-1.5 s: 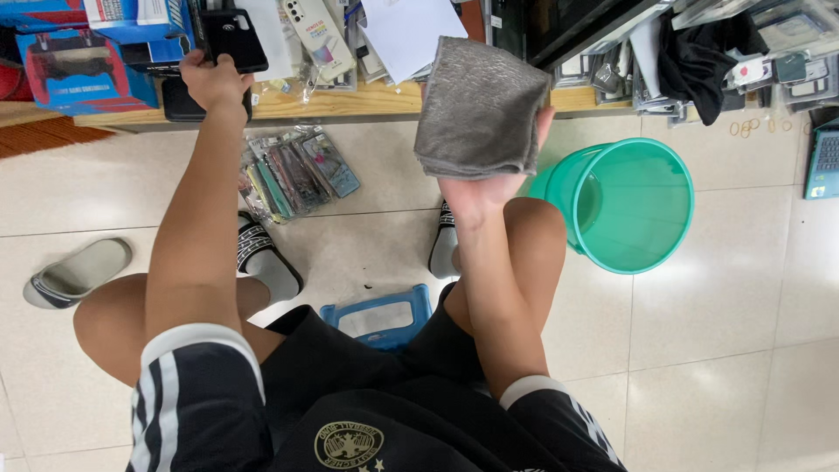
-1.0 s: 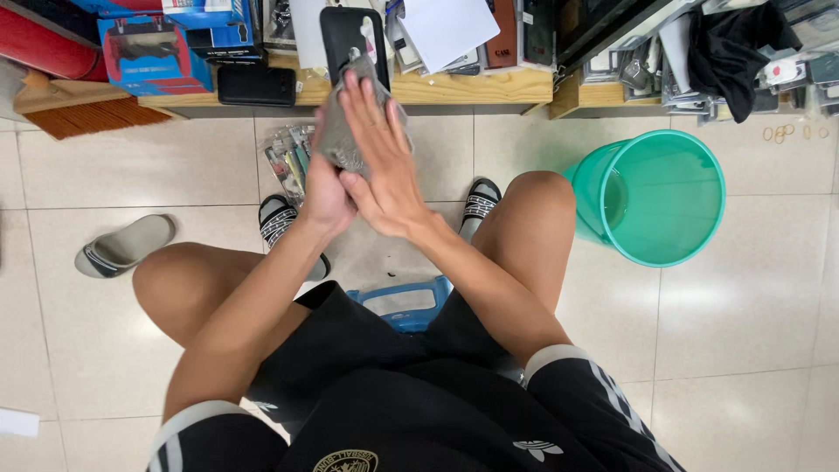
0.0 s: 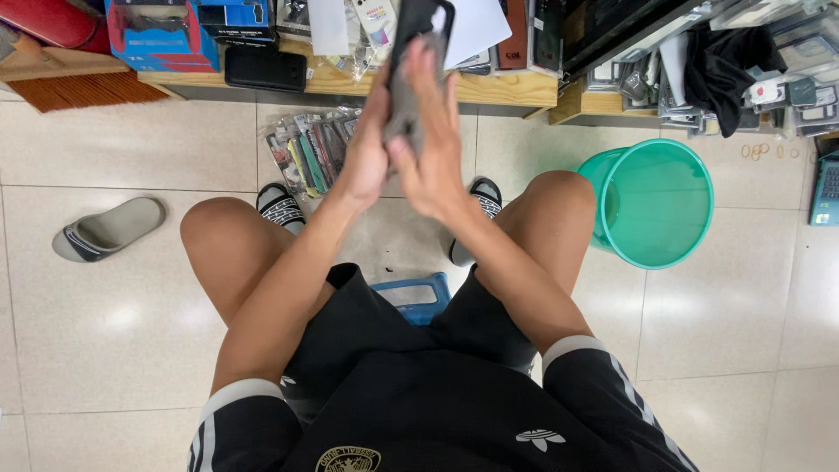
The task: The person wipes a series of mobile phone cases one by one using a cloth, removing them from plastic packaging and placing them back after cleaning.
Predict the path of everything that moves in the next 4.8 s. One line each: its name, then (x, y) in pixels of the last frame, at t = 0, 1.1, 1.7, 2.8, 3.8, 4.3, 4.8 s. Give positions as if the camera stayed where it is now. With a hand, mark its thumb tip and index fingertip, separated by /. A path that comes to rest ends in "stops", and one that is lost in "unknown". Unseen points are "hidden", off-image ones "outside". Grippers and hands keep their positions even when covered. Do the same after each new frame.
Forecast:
grey cleaning cloth: (406, 105) (417, 125) (387, 125) (409, 116) (451, 102) (413, 143) (474, 107)
black phone case with white printed back: (419, 52) (418, 86) (410, 67) (415, 78) (442, 109) (380, 80) (369, 73)
left hand: (393, 97)/(408, 55) (376, 101)/(401, 67) (371, 82)/(389, 39) (375, 87)/(393, 59) (423, 117)/(440, 84) (335, 76)/(368, 28) (391, 73)/(365, 39)
right hand: (414, 137)/(435, 58) (442, 137)/(414, 84) (406, 124)/(396, 116) (404, 126)/(405, 114) (460, 82)/(457, 89) (413, 123)/(424, 145) (517, 90)/(491, 74)

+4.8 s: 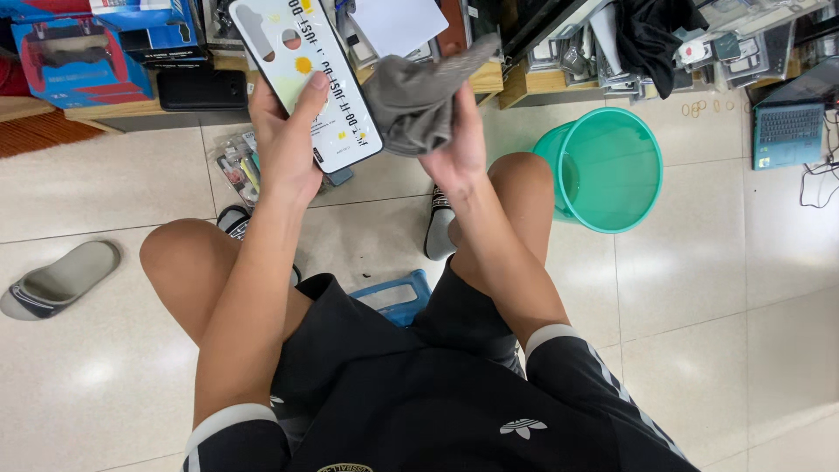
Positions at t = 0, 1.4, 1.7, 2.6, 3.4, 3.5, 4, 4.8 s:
grey cleaning cloth: (419, 100) (327, 107) (334, 99) (340, 141) (390, 135) (393, 157) (419, 150) (422, 132)
black phone case with white printed back: (307, 79) (329, 64) (333, 68) (283, 83) (318, 91) (307, 90) (384, 41) (396, 11)
left hand: (329, 76)/(297, 44) (305, 82)/(350, 55) (324, 80)/(364, 68) (232, 58)/(277, 33) (314, 67)/(241, 60) (320, 65)/(242, 52) (274, 61)/(284, 63) (271, 61)/(248, 77)
right hand: (458, 78)/(431, 66) (340, 123)/(331, 70) (350, 115)/(351, 61) (353, 134)/(327, 109) (390, 103)/(383, 88) (378, 115)/(385, 110) (421, 91)/(446, 113) (432, 72)/(453, 98)

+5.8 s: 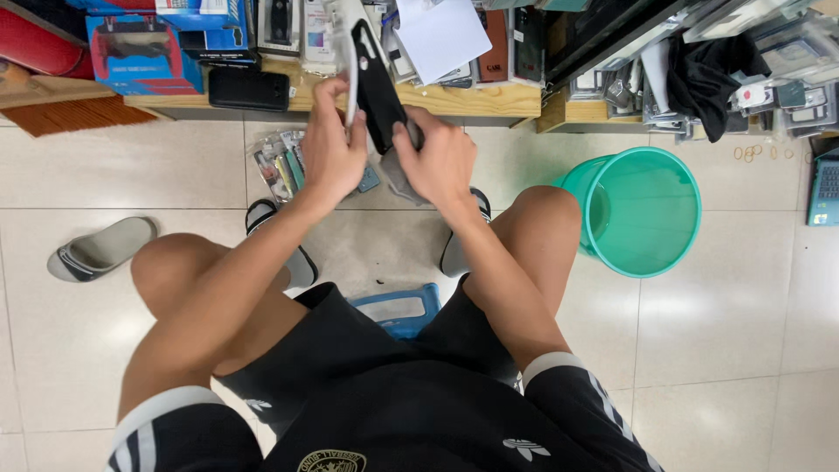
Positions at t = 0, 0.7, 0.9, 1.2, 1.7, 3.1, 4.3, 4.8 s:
grey cleaning cloth: (401, 170) (379, 188) (377, 193) (379, 195) (395, 206) (466, 206) (486, 192) (466, 197)
black phone case with white printed back: (378, 89) (351, 98) (349, 105) (340, 105) (321, 125) (408, 122) (412, 159) (399, 151)
white foam insert: (350, 66) (335, 107) (330, 108) (324, 109) (309, 135) (398, 131) (404, 167) (389, 159)
clear plastic sleeve with barcode and yellow label: (346, 47) (282, 116) (246, 153) (248, 153) (197, 151) (224, 135) (199, 159) (210, 164)
left hand: (355, 114)/(345, 96) (363, 145)/(357, 129) (317, 139)/(313, 131) (357, 121)/(307, 108) (294, 98)/(236, 62) (217, 83)/(232, 66) (303, 104)/(264, 73) (307, 105)/(264, 84)
right hand: (407, 129)/(410, 134) (397, 130)/(382, 121) (397, 133)/(381, 123) (403, 134)/(376, 123) (382, 163)/(387, 162) (475, 145)/(488, 135) (466, 147)/(464, 137) (456, 141)/(455, 129)

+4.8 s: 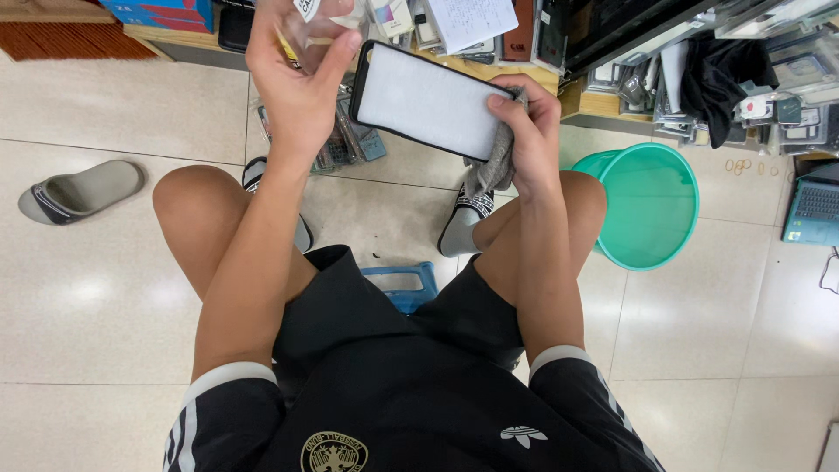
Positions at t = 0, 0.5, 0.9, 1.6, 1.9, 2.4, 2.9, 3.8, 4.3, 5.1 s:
grey cleaning cloth: (496, 157) (492, 160) (481, 156) (449, 162) (438, 163) (442, 162) (439, 157) (434, 153) (439, 151) (480, 137)
black phone case with white printed back: (433, 102) (428, 109) (420, 95) (413, 70) (405, 72) (406, 70) (406, 60) (392, 55) (391, 34) (465, 84)
white foam insert: (431, 102) (427, 109) (418, 95) (413, 70) (405, 72) (406, 70) (406, 60) (392, 53) (391, 34) hidden
clear plastic sleeve with barcode and yellow label: (315, 26) (313, 35) (327, 33) (361, 38) (389, 44) (400, 52) (403, 56) (392, 58) (392, 39) (463, 83)
left hand: (354, 33)/outside (342, 21)/(327, 13) (327, 16)/(327, 2) (341, 34)/(347, 6) (369, 54)/(375, 35) (395, 69)/(399, 46) (388, 72)/(397, 58) (426, 91)/(423, 77) (421, 96)/(416, 86) (407, 103)/(392, 51)
right hand: (494, 98)/(493, 86) (485, 104)/(483, 92) (478, 100)/(478, 88) (472, 93)/(473, 92) (469, 95)/(466, 99) (456, 101)/(470, 93) (421, 124)/(456, 125) (424, 110)/(435, 116) (440, 102)/(446, 113) (488, 98)/(484, 81)

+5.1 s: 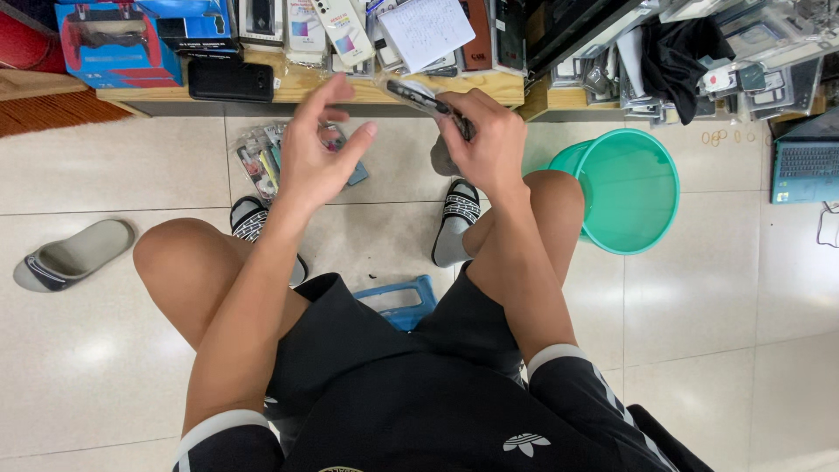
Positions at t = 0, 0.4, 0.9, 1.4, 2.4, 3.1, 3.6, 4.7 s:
grey cleaning cloth: (447, 151) (437, 184) (423, 178) (411, 164) (520, 133) (536, 163) (520, 172) (435, 164)
black phone case with white printed back: (426, 102) (389, 160) (398, 118) (392, 65) (387, 129) (469, 160) (469, 160) hidden
white foam insert: hidden hidden hidden (392, 65) (387, 129) (469, 160) (469, 160) hidden
clear plastic sleeve with barcode and yellow label: (423, 101) (389, 158) (395, 113) (392, 65) (390, 125) (466, 157) (466, 157) hidden
dark phone case with blue patterned back and white insert: (349, 159) (349, 159) (349, 159) (349, 159) (349, 159) (349, 159) (346, 155) (450, 87)
clear plastic sleeve with white stickers: (347, 156) (347, 156) (347, 156) (347, 156) (347, 156) (347, 156) (343, 151) (463, 82)
left hand: (371, 129)/(350, 82) (387, 130)/(390, 117) (382, 115)/(388, 105) (381, 109)/(373, 97) (365, 141)/(362, 127) (417, 193)/(396, 199) (355, 179)/(357, 186) (414, 149)/(405, 131)
right hand: (448, 112)/(442, 97) (415, 146)/(411, 112) (420, 117)/(417, 116) (419, 106)/(415, 117) (559, 83)/(545, 81) (578, 111)/(572, 111) (551, 122)/(547, 122) (445, 96)/(437, 100)

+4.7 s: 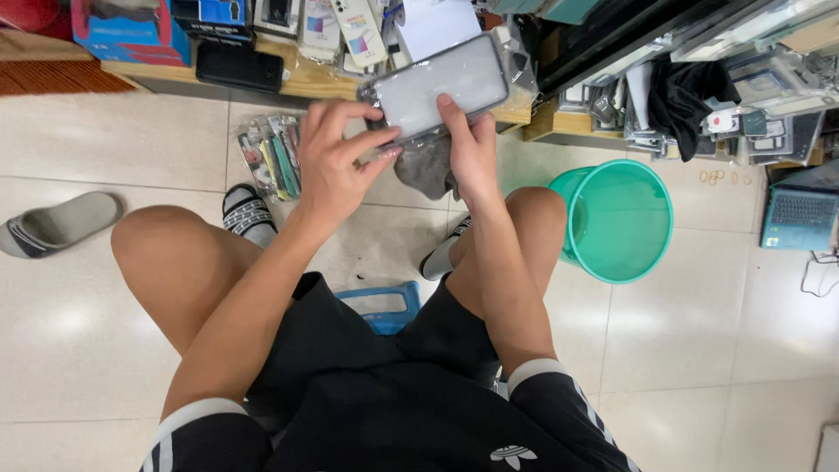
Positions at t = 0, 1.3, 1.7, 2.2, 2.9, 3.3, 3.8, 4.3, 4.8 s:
grey cleaning cloth: (425, 168) (448, 169) (445, 168) (430, 170) (433, 171) (440, 170) (461, 162) (466, 162) (454, 163)
dark phone case with blue patterned back and white insert: (435, 90) (481, 95) (477, 95) (452, 102) (460, 96) (466, 98) (429, 94) (408, 96) (411, 95)
clear plastic sleeve with white stickers: (448, 87) (493, 96) (490, 95) (464, 101) (472, 96) (480, 96) (488, 89) (506, 85) (504, 86)
left hand: (404, 150)/(396, 131) (432, 150)/(409, 122) (404, 121)/(402, 125) (404, 114)/(372, 90) (374, 94)/(351, 83) (376, 94)/(381, 75) (367, 89)/(373, 87) (365, 81)/(363, 97) (347, 104)/(353, 90)
right hand: (441, 100)/(433, 104) (483, 110)/(499, 131) (478, 108)/(483, 105) (451, 113)/(457, 99) (468, 110)/(482, 100) (496, 107)/(494, 118) (545, 104)/(515, 79) (528, 97)/(518, 100) (493, 99)/(493, 84)

